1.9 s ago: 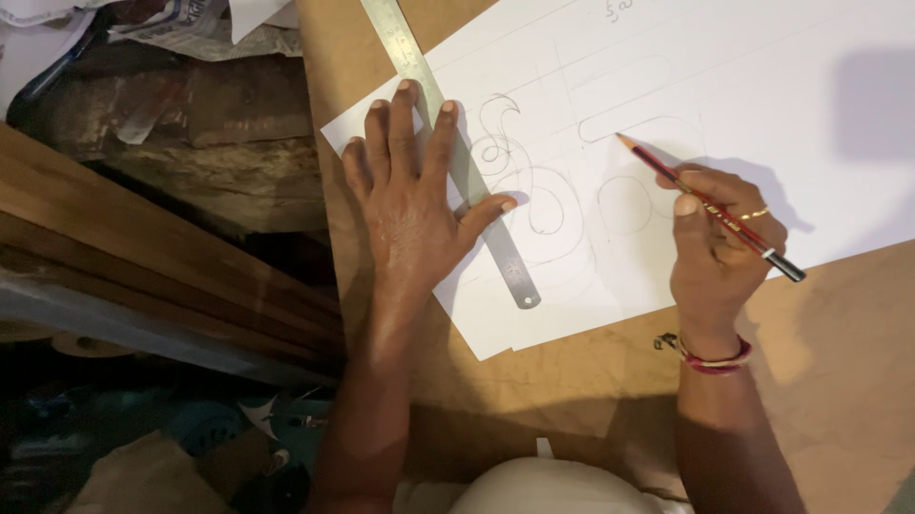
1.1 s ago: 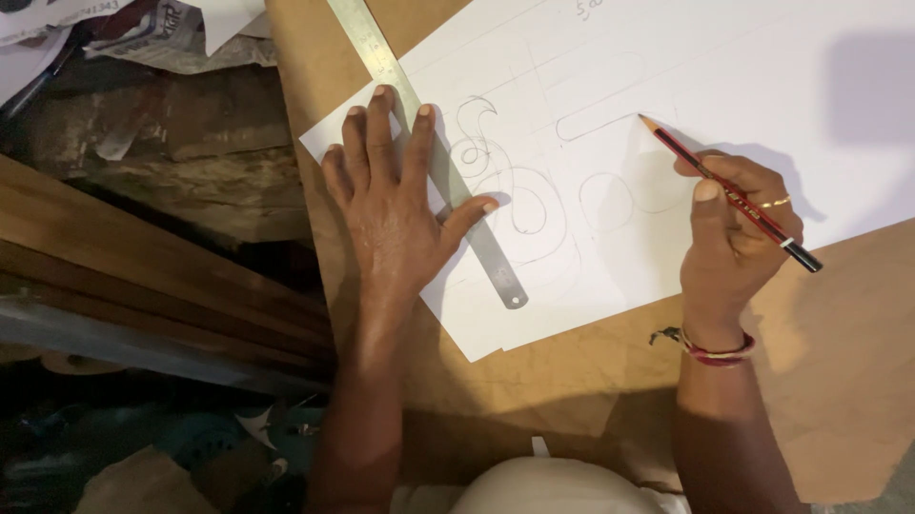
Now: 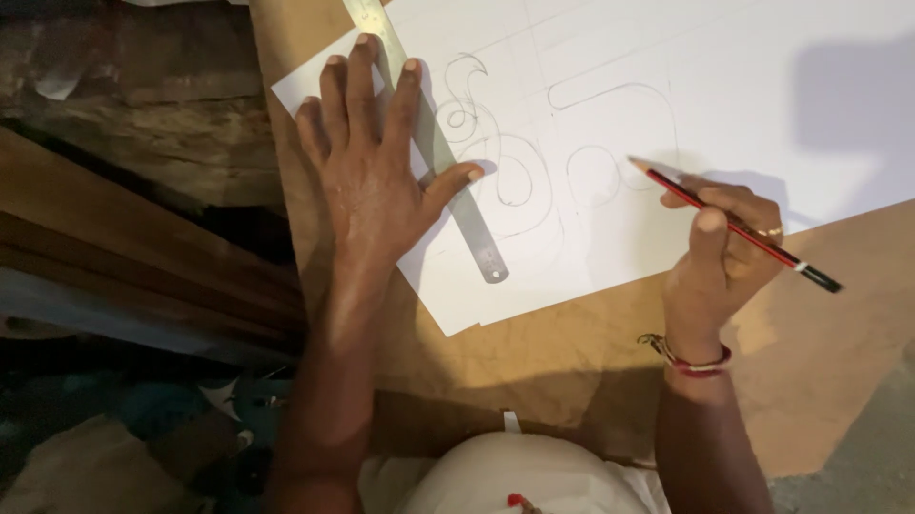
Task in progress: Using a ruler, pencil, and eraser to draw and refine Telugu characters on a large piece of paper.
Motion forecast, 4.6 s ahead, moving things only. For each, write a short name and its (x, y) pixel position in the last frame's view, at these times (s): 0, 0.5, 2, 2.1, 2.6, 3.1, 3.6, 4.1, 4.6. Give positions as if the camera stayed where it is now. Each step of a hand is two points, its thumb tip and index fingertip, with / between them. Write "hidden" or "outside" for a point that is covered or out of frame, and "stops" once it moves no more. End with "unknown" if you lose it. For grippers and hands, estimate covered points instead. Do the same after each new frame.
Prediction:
red and black pencil: (735, 224) (719, 226) (726, 240) (730, 241) (750, 237) (763, 223) (738, 179) (710, 179) (717, 181)
right hand: (702, 211)/(706, 202) (689, 213)/(704, 201) (696, 224)/(703, 216) (699, 224)/(706, 216) (719, 222)/(733, 204) (732, 205)/(748, 193) (706, 164)/(718, 151) (679, 166)/(687, 158) (684, 165)/(696, 151)

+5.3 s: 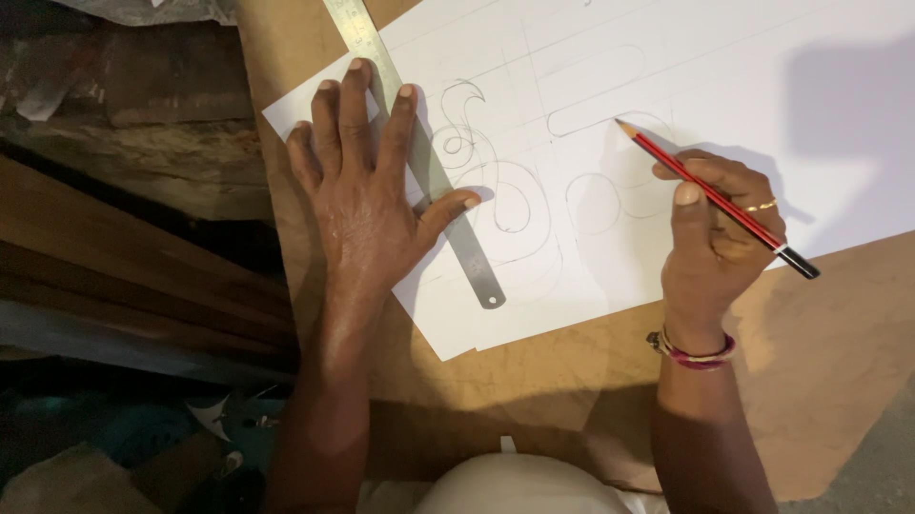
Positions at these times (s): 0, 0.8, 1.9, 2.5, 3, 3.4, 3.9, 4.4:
red and black pencil: (716, 197) (735, 193) (758, 205) (761, 220) (767, 235) (775, 252) (714, 197) (718, 198)
right hand: (684, 182)/(694, 174) (705, 175)/(716, 164) (728, 188)/(744, 174) (732, 204)/(749, 191) (738, 219)/(750, 212) (747, 232)/(755, 231) (685, 182)/(690, 174) (685, 183)/(695, 170)

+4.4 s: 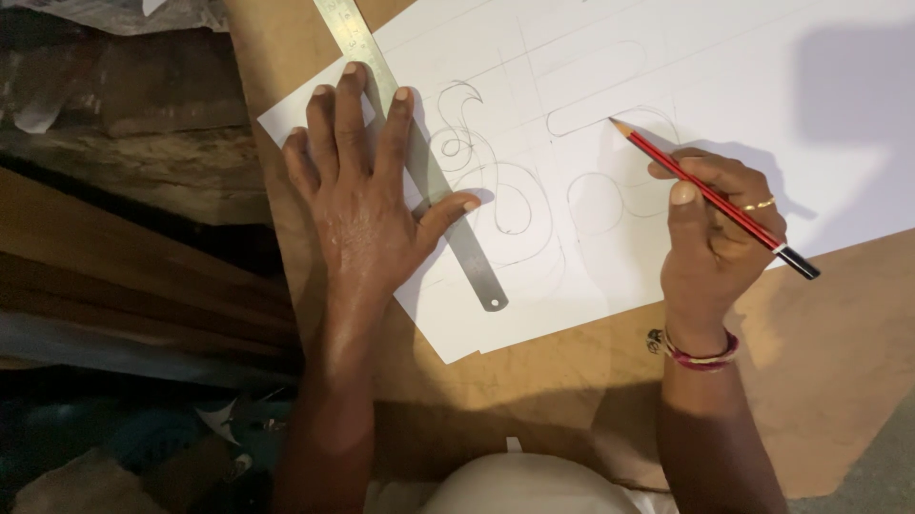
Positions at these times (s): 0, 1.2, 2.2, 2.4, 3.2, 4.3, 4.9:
red and black pencil: (715, 197) (746, 214) (752, 244) (752, 248) (743, 184) (752, 187) (759, 197)
right hand: (681, 182)/(691, 169) (718, 197)/(731, 183) (723, 229)/(732, 222) (723, 235)/(732, 227) (711, 170)/(717, 164) (721, 170)/(735, 156) (729, 180)/(740, 170)

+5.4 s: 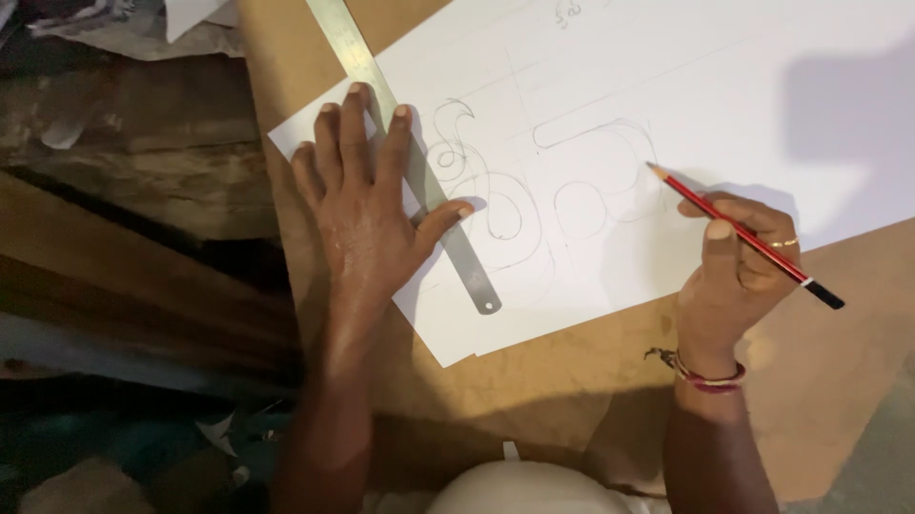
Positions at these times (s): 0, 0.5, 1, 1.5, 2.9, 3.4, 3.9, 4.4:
red and black pencil: (745, 234) (712, 193) (657, 195) (643, 159) (627, 133) (632, 132) (642, 151) (649, 139)
right hand: (715, 216)/(722, 211) (685, 180)/(692, 176) (627, 184)/(637, 171) (612, 148)/(621, 136) (596, 121)/(601, 110) (599, 120)/(609, 104) (608, 140)/(619, 125) (611, 128)/(619, 125)

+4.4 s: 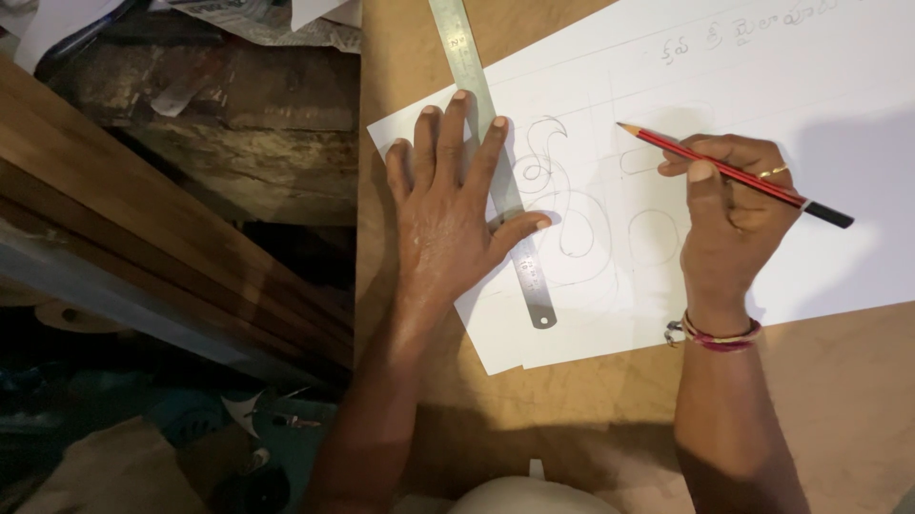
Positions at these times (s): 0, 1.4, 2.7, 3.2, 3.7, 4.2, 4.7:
red and black pencil: (735, 174) (754, 159) (738, 164) (759, 160) (796, 160) (791, 260) (792, 252)
right hand: (698, 160)/(705, 158) (724, 142)/(729, 139) (708, 150)/(714, 146) (730, 144)/(738, 141) (766, 142)/(771, 141) (767, 243)/(769, 239) (771, 239)/(775, 226)

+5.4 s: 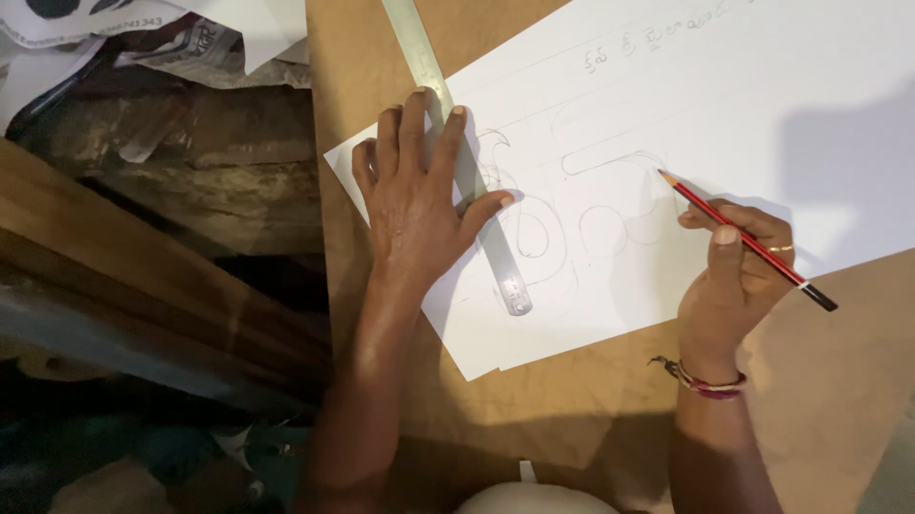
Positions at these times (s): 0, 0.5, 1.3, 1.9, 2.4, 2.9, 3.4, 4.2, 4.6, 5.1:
red and black pencil: (748, 238) (664, 180) (692, 172) (721, 177) (717, 199) (666, 212) (660, 213) (717, 192) (699, 173) (692, 156)
right hand: (723, 223)/(724, 218) (635, 168)/(639, 164) (661, 159)/(668, 156) (693, 162)/(704, 151) (690, 184)/(696, 181) (641, 196)/(645, 186) (633, 200)/(638, 188) (689, 177)/(695, 174) (670, 159)/(679, 151) (660, 144)/(666, 137)

